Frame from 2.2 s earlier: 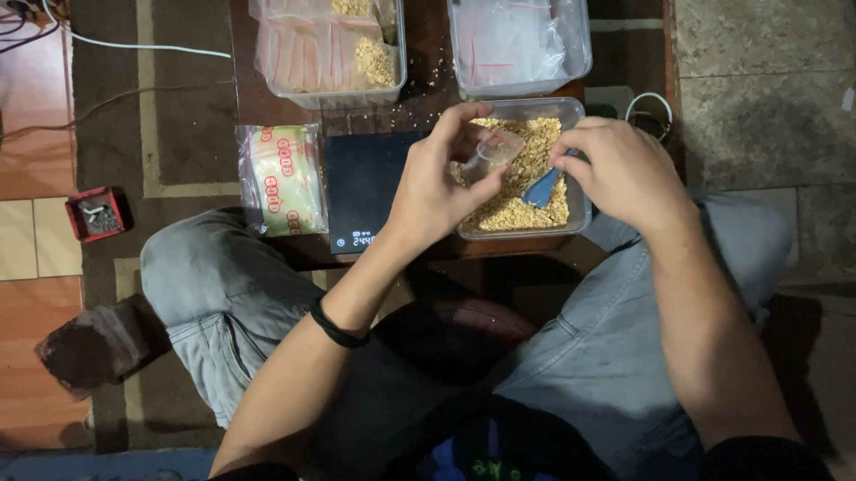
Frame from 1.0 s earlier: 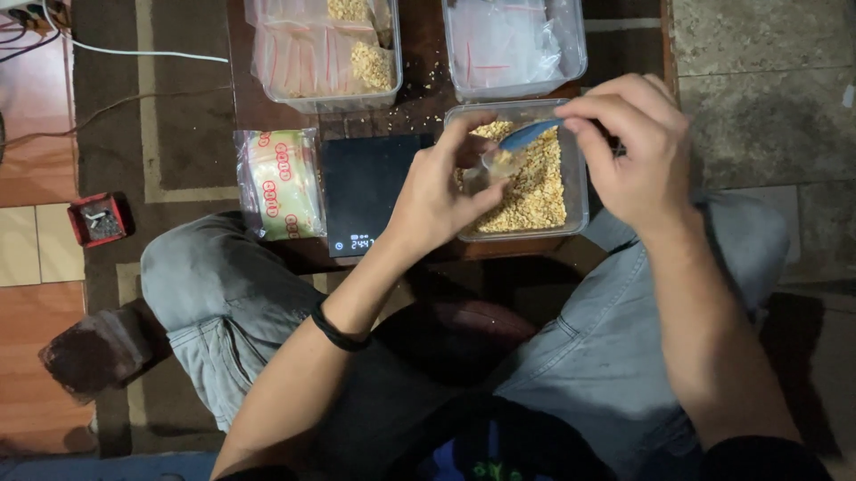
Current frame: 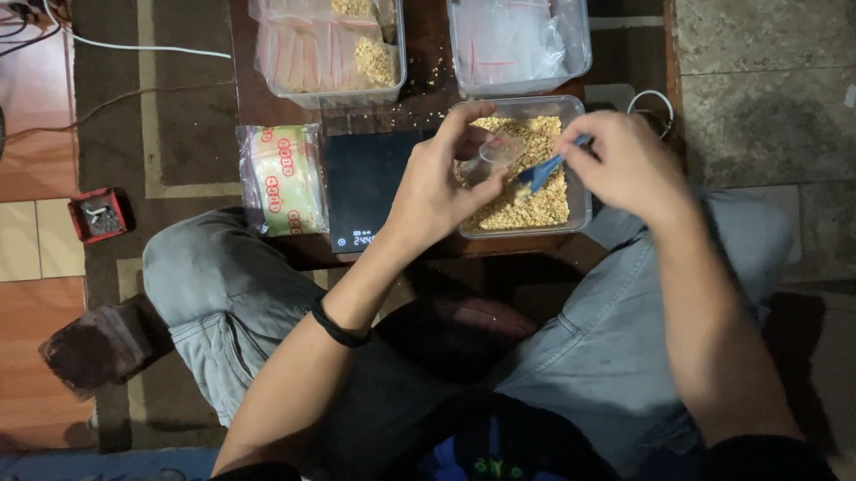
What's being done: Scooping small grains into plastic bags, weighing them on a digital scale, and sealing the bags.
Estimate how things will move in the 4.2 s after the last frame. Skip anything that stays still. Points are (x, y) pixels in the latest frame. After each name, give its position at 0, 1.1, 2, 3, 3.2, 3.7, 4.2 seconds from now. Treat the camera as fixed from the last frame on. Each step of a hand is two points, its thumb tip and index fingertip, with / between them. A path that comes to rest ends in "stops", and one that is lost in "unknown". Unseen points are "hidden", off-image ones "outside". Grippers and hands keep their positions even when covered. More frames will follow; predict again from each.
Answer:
blue plastic spoon: (551, 166) (552, 146) (560, 120) (530, 149) (523, 169) (579, 121) (566, 116)
right hand: (570, 154)/(563, 153) (577, 135)/(574, 133) (591, 115)/(583, 106) (549, 145)/(543, 135) (543, 163)/(533, 153) (608, 115)/(597, 114) (596, 110)/(587, 99)

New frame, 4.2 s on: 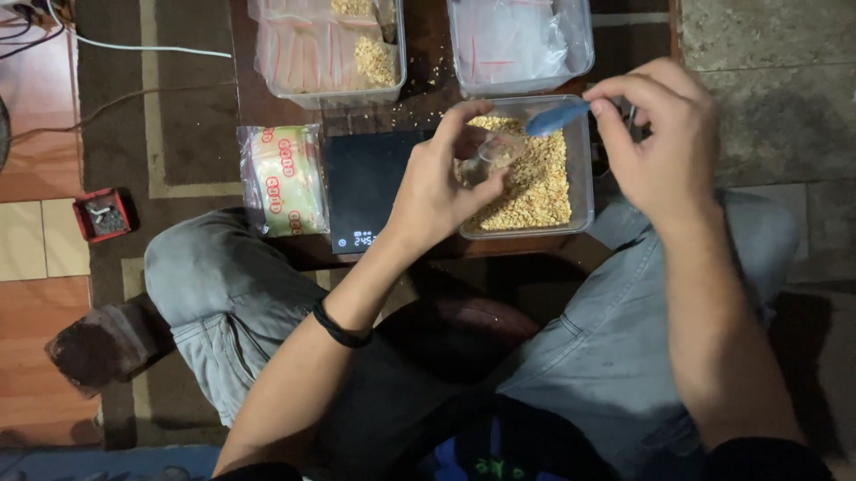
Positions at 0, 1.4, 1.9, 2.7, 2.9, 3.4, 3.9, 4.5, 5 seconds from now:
blue plastic spoon: (570, 114) (561, 119) (570, 161) (570, 151) (586, 123) (574, 107) (547, 161) hidden hidden
small clear zip bag: (494, 155) (498, 165) (493, 154) (497, 158) (501, 164) (500, 159) (487, 146) (517, 143) (518, 127)
left hand: (502, 180)/(488, 105) (503, 189)/(498, 114) (502, 182)/(487, 103) (501, 184)/(491, 108) (505, 191)/(499, 113) (508, 183)/(494, 111) (504, 165)/(474, 89) (520, 177)/(504, 147) (516, 160)/(503, 146)
right hand: (600, 107)/(592, 96) (591, 105)/(581, 108) (598, 137)/(588, 136) (591, 139)/(585, 140) (614, 110)/(604, 114) (609, 105)/(603, 94) (547, 165)/(562, 115) (504, 165)/(519, 120) (503, 153)/(519, 116)

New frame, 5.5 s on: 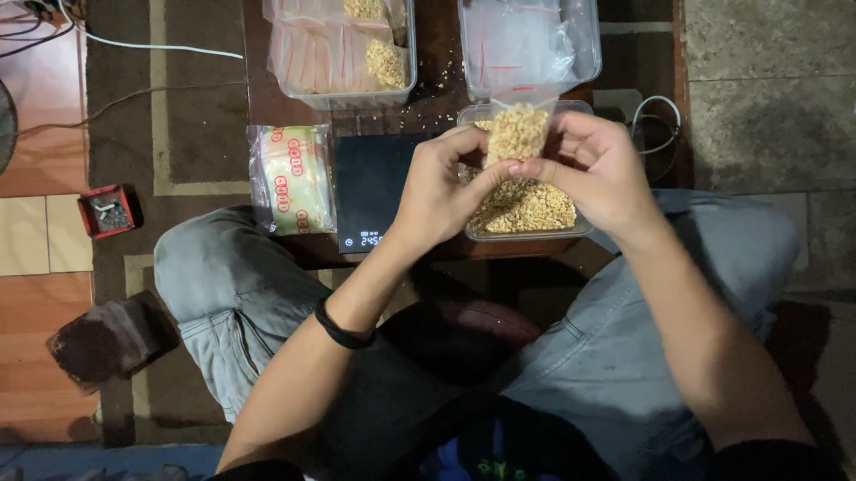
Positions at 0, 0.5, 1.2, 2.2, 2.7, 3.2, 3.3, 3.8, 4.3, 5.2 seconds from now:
small clear zip bag: (519, 130) (518, 128) (547, 143) (540, 149) (550, 147) (558, 145) (556, 145) (538, 144) (523, 139) (521, 139)
left hand: (526, 170)/(497, 166) (522, 167)/(506, 159) (449, 126)/(452, 110) (456, 139)/(461, 125) (455, 140)/(460, 126) (458, 141)/(463, 127) (457, 143)/(463, 129) (503, 181)/(498, 155) (507, 174)/(493, 154) (507, 172)/(493, 165)
right hand: (511, 168)/(517, 140) (515, 163)/(523, 146) (541, 164)/(545, 123) (549, 163)/(542, 145) (555, 160)/(548, 135) (558, 159)/(556, 142) (556, 162)/(550, 147) (533, 151)/(536, 125) (516, 174)/(526, 122) (520, 174)/(527, 124)

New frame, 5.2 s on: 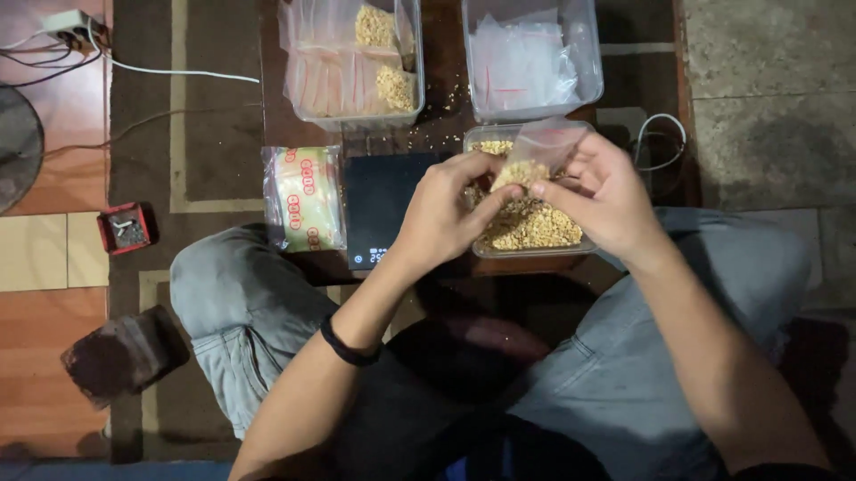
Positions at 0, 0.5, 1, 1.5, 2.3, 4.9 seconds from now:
small clear zip bag: (532, 160) (531, 184) (514, 186) (379, 100) (341, 1) (371, 37)
left hand: (519, 192)/(506, 185) (524, 204)/(509, 189) (500, 167)/(497, 166) (348, 78)/(349, 84) outside (522, 47)/(514, 36)
right hand: (532, 194)/(538, 146) (528, 173)/(529, 155) (526, 169)/(521, 166) (595, 105)/(587, 101) (593, 115)/(589, 145) unknown

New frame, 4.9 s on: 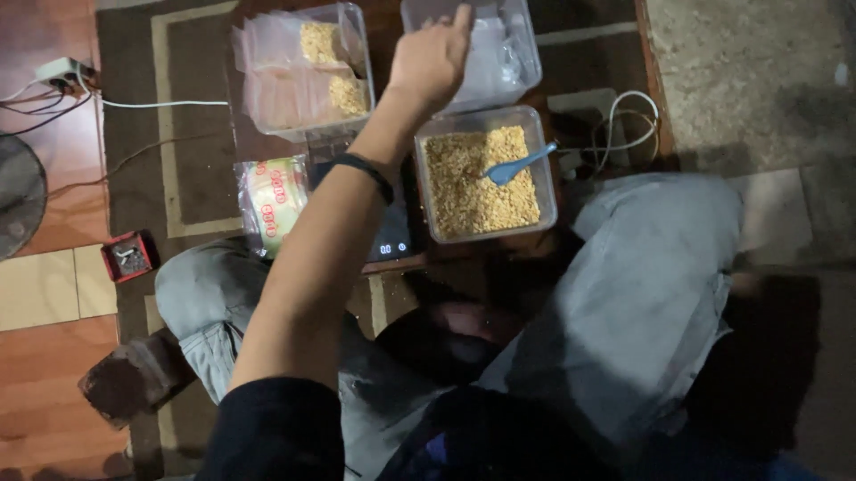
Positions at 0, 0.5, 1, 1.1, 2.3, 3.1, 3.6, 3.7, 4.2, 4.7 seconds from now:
small clear zip bag: hidden hidden (453, 188) (463, 212) (462, 191) (454, 185) (420, 184) (428, 188) (449, 167) (456, 153)
left hand: (464, 33)/(458, 24) (472, 30)/(450, 15) (428, 176)/(441, 167) (443, 191)/(443, 171) (445, 199)/(447, 191) (465, 207)/(440, 158) (457, 196)/(426, 154) (460, 202)/(428, 154) (423, 174)/(424, 173) (425, 170)/(427, 187)

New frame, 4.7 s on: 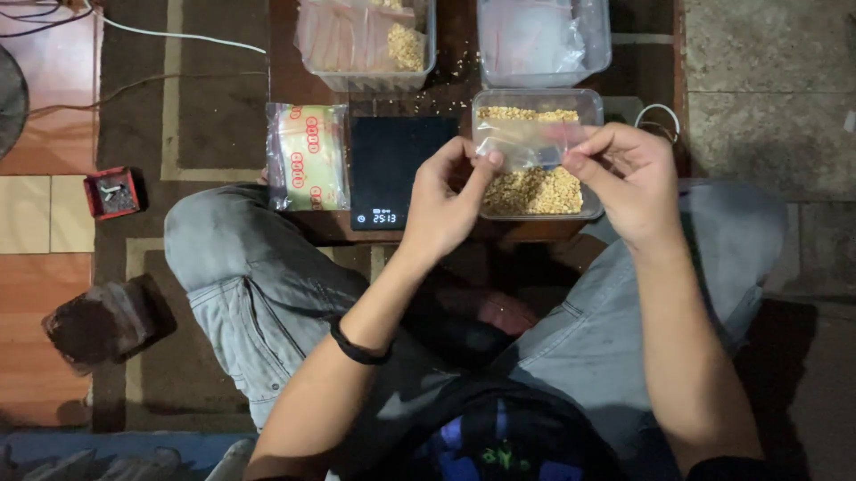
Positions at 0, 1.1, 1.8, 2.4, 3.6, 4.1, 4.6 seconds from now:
blue plastic spoon: (556, 159) (556, 159) (556, 159) (556, 159) (557, 140) (550, 150) (536, 168)
small clear zip bag: (530, 143) (528, 149) (532, 145) (505, 179) (479, 160) stops
left hand: (497, 156)/(491, 174) (488, 150)/(477, 189) (486, 152)/(487, 185) (522, 203)/(514, 143) (513, 174)/(486, 138) stops
right hand: (559, 160)/(575, 163) (553, 166)/(570, 168) (566, 151)/(578, 160) (514, 190)/(522, 184) (557, 136)/(558, 125) (556, 145)/(552, 140) (552, 157)/(547, 149)

